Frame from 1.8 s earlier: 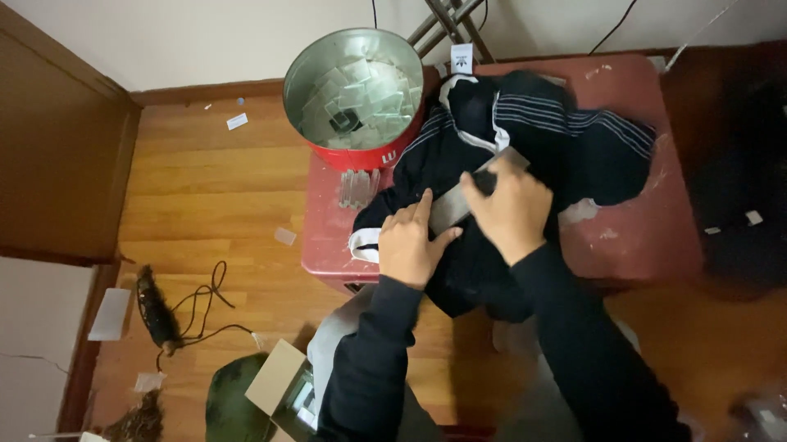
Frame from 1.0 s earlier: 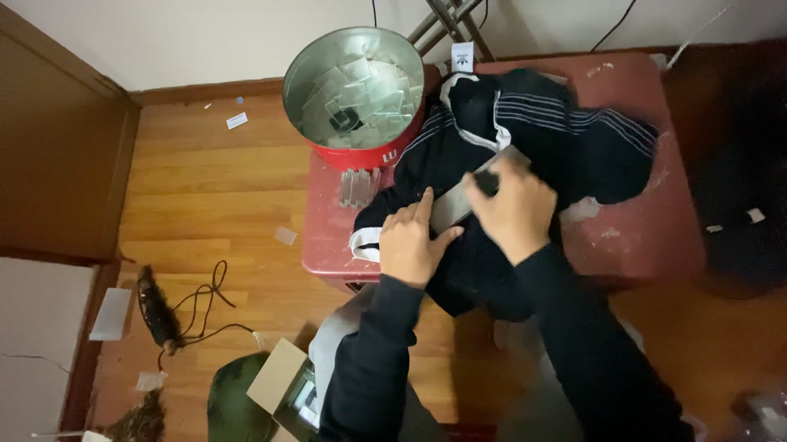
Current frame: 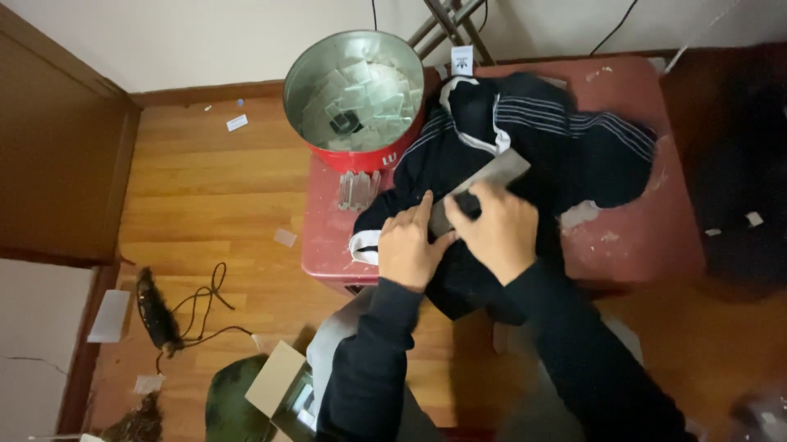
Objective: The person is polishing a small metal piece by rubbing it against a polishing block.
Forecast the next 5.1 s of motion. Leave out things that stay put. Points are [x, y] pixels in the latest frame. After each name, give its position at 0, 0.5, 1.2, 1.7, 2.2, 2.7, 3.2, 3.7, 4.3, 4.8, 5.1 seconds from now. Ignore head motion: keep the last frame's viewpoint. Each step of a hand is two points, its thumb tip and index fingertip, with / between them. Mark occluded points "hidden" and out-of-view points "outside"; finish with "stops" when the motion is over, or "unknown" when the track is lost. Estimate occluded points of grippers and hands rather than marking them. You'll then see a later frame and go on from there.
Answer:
small dark square metal piece: [467, 205] [493, 185] [495, 191] [481, 201] [484, 198] [474, 197] [480, 188] [470, 205] [471, 207] [479, 197] [472, 202]
left hand: [455, 239]/[427, 193] [458, 238]/[427, 194] [455, 208]/[450, 190] [474, 208]/[472, 192] [475, 205]/[474, 193] [473, 203]/[473, 191] [462, 194]/[465, 191] stops
right hand: [445, 202]/[472, 195] [470, 180]/[497, 178] [515, 170]/[493, 206] [493, 181]/[460, 209] [493, 172]/[468, 212] [486, 174]/[466, 206] [487, 188]/[481, 209] [472, 199]/[481, 231] [469, 204]/[481, 235] [481, 191]/[489, 224] [473, 197]/[487, 232]

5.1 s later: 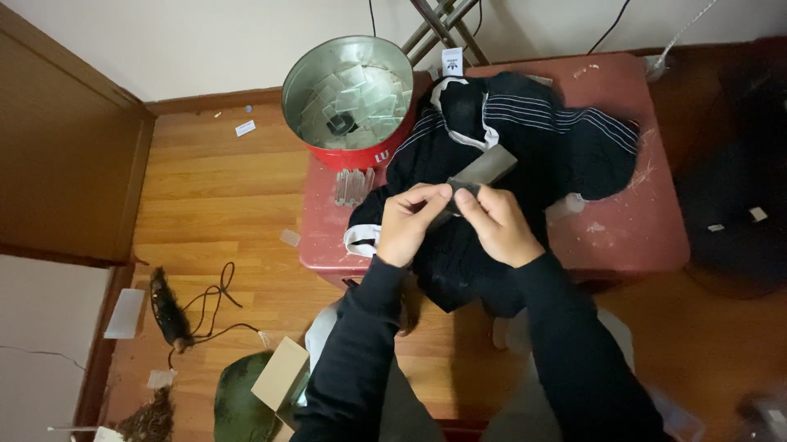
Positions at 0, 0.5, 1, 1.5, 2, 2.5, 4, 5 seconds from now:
small dark square metal piece: [461, 196] [475, 186] [484, 185] [463, 191] [453, 183] [448, 188] [450, 188] [456, 197]
left hand: [450, 193]/[453, 188] [459, 198]/[459, 194] [450, 193]/[431, 163] [445, 193]/[444, 182] [431, 190]/[421, 166] [431, 188]/[429, 177] [433, 189]/[434, 184] [443, 193]/[439, 182]
right hand: [461, 191]/[475, 224] [473, 180]/[488, 218] [480, 172]/[489, 211] [465, 183]/[469, 206] [461, 191]/[465, 196] [457, 192]/[460, 198] [464, 184]/[463, 191] [464, 184]/[463, 196]

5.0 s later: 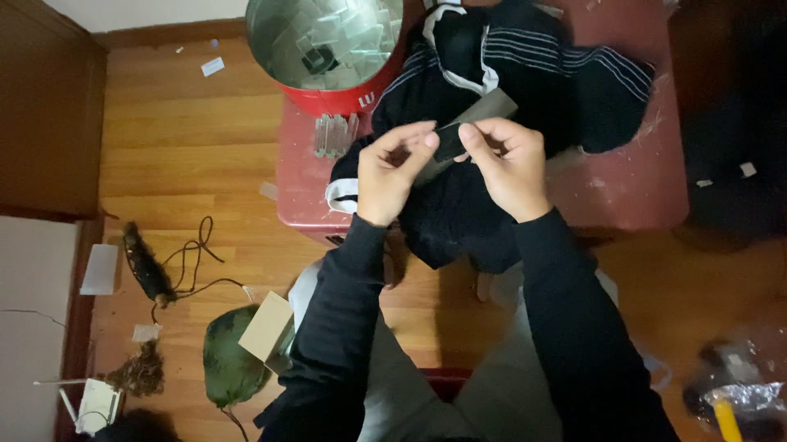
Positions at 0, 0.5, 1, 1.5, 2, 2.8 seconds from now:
small dark square metal piece: [450, 142] [445, 129] [442, 135] [441, 132] [437, 131] [438, 139]
left hand: [436, 137]/[431, 124] [427, 133]/[420, 121] [429, 134]/[428, 117] [434, 139]/[431, 111] [434, 135]/[425, 103] [435, 145]/[427, 130]
right hand: [460, 127]/[458, 141] [464, 125]/[458, 132] [446, 144]/[445, 121] [446, 140]/[447, 121] [447, 134]/[444, 129] [429, 144]/[441, 152]

